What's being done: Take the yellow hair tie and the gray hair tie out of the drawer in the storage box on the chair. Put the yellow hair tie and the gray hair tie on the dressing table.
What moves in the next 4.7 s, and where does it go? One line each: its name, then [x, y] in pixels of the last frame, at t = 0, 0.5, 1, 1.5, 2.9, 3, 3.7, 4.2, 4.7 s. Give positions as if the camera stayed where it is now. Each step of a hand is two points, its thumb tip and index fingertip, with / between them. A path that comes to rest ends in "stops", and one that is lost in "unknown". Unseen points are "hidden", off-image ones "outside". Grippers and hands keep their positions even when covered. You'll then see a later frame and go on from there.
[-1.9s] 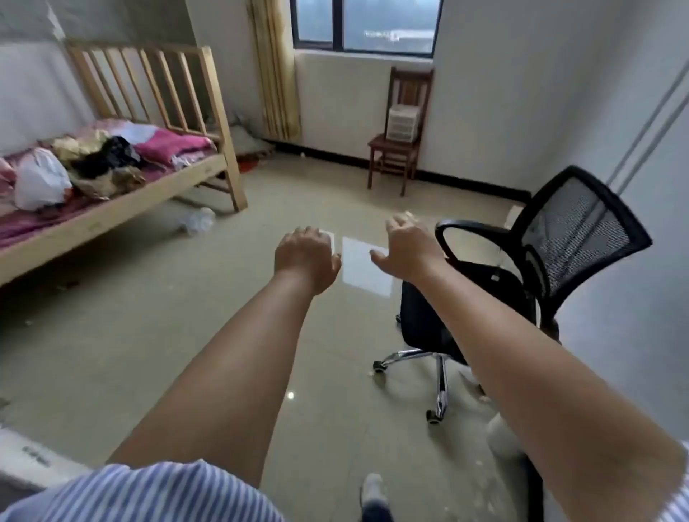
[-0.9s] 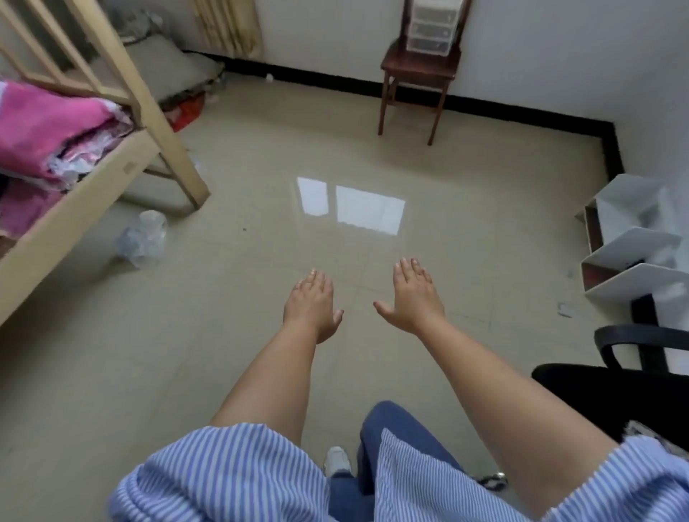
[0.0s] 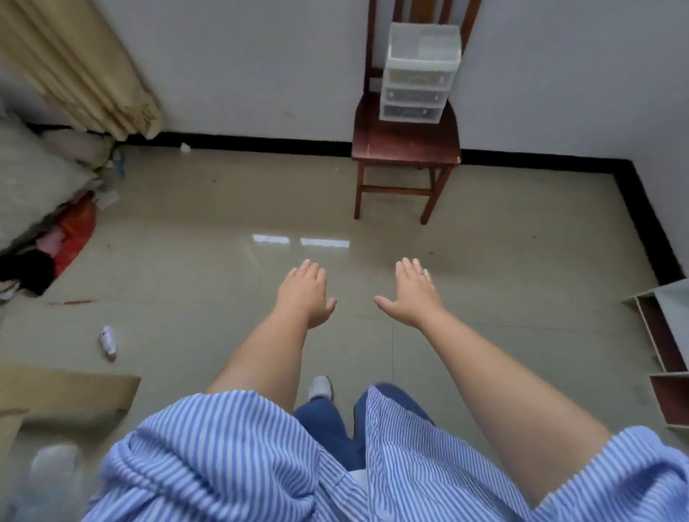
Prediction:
gray scrunchie hair tie: hidden hidden hidden hidden [420, 98] [414, 89] [517, 60] [529, 324] outside
clear plastic storage box drawer: [411, 112] [411, 112] [411, 112] [413, 106] [422, 93] [420, 84] [459, 36] hidden hidden
left hand: [334, 292]/[319, 263] [398, 114]/[388, 104] [392, 62]/[387, 50] [380, 83]/[380, 70] [398, 59]/[397, 63] [399, 46]/[397, 51] [511, 55]/[504, 62] [589, 325]/[588, 333] outside
right hand: [375, 295]/[400, 258] [424, 119]/[444, 106] [412, 68]/[425, 78] [418, 74]/[414, 75] [418, 107]/[413, 106] [412, 95]/[414, 96] [515, 71]/[514, 79] [520, 329]/[512, 349] outside

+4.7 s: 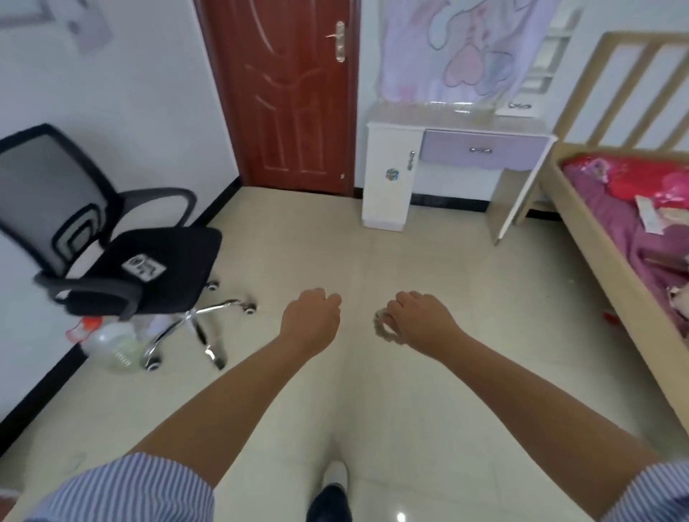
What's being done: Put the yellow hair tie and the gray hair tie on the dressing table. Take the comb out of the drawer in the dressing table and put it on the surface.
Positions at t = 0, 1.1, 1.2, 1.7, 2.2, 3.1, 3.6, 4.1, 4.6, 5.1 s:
yellow hair tie: hidden hidden [416, 111] [401, 102] [388, 111] stops
gray scrunchie hair tie: [384, 325] [454, 109] [448, 98] [423, 96] [405, 111] stops
thin teal tail comb: hidden hidden hidden hidden hidden hidden hidden [456, 149] [449, 158] [451, 164]
wide-tooth teal comb: hidden hidden hidden hidden hidden hidden [479, 108] [479, 108] [458, 141] [471, 131]
left hand: [335, 305]/[329, 303] [421, 105]/[416, 109] [417, 99]/[413, 103] [399, 94]/[396, 98] [390, 114]/[389, 115] [458, 146]/[458, 138] [457, 145]/[459, 141] [456, 157]/[459, 154] [442, 159]/[438, 163] [440, 162]/[438, 167]
right hand: [395, 332]/[403, 322] [456, 104]/[460, 109] [450, 97]/[456, 95] [426, 96]/[429, 96] [408, 115]/[405, 115] [478, 158]/[480, 154] [479, 156]/[479, 160] [483, 152]/[482, 157] [463, 163]/[462, 163] [473, 152]/[474, 155]

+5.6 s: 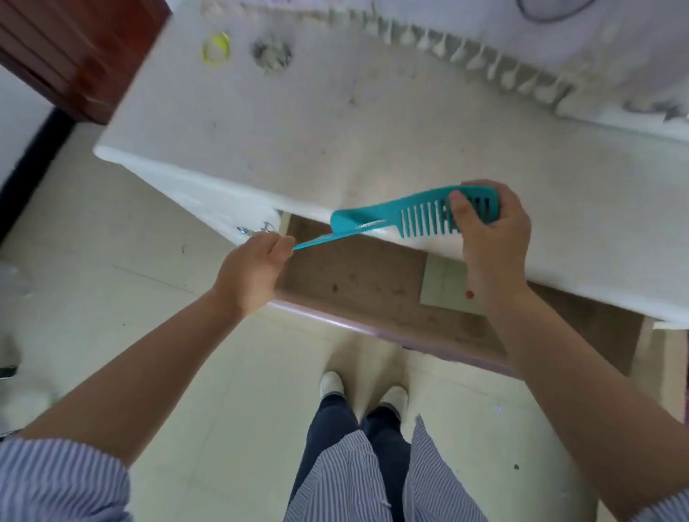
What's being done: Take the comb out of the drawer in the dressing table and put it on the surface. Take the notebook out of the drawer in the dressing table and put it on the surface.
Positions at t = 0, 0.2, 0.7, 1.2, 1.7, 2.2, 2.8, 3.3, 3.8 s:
thin teal tail comb: [328, 237] [291, 171] [313, 106] [325, 119] [333, 130] stops
wide-tooth teal comb: [415, 211] [396, 118] [384, 159] [367, 151] [375, 151] stops
light green cartoon notebook: [454, 284] [454, 284] [454, 284] [454, 284] [454, 284] [464, 300] [422, 306] [503, 214] [503, 201]
left hand: [269, 270]/[281, 254] [253, 198]/[253, 201] [296, 145]/[299, 121] [309, 156]/[307, 140] [414, 291]/[405, 272] [428, 297]/[419, 296] [363, 313]/[357, 310] [422, 192]/[401, 184] [427, 347]/[412, 283]
right hand: [450, 193]/[463, 189] [448, 111]/[461, 104] [402, 126]/[415, 118] [386, 100]/[399, 95] [493, 299]/[480, 295] [491, 294]/[508, 301] [465, 342]/[461, 338] [501, 254]/[511, 248] [470, 376]/[470, 312]

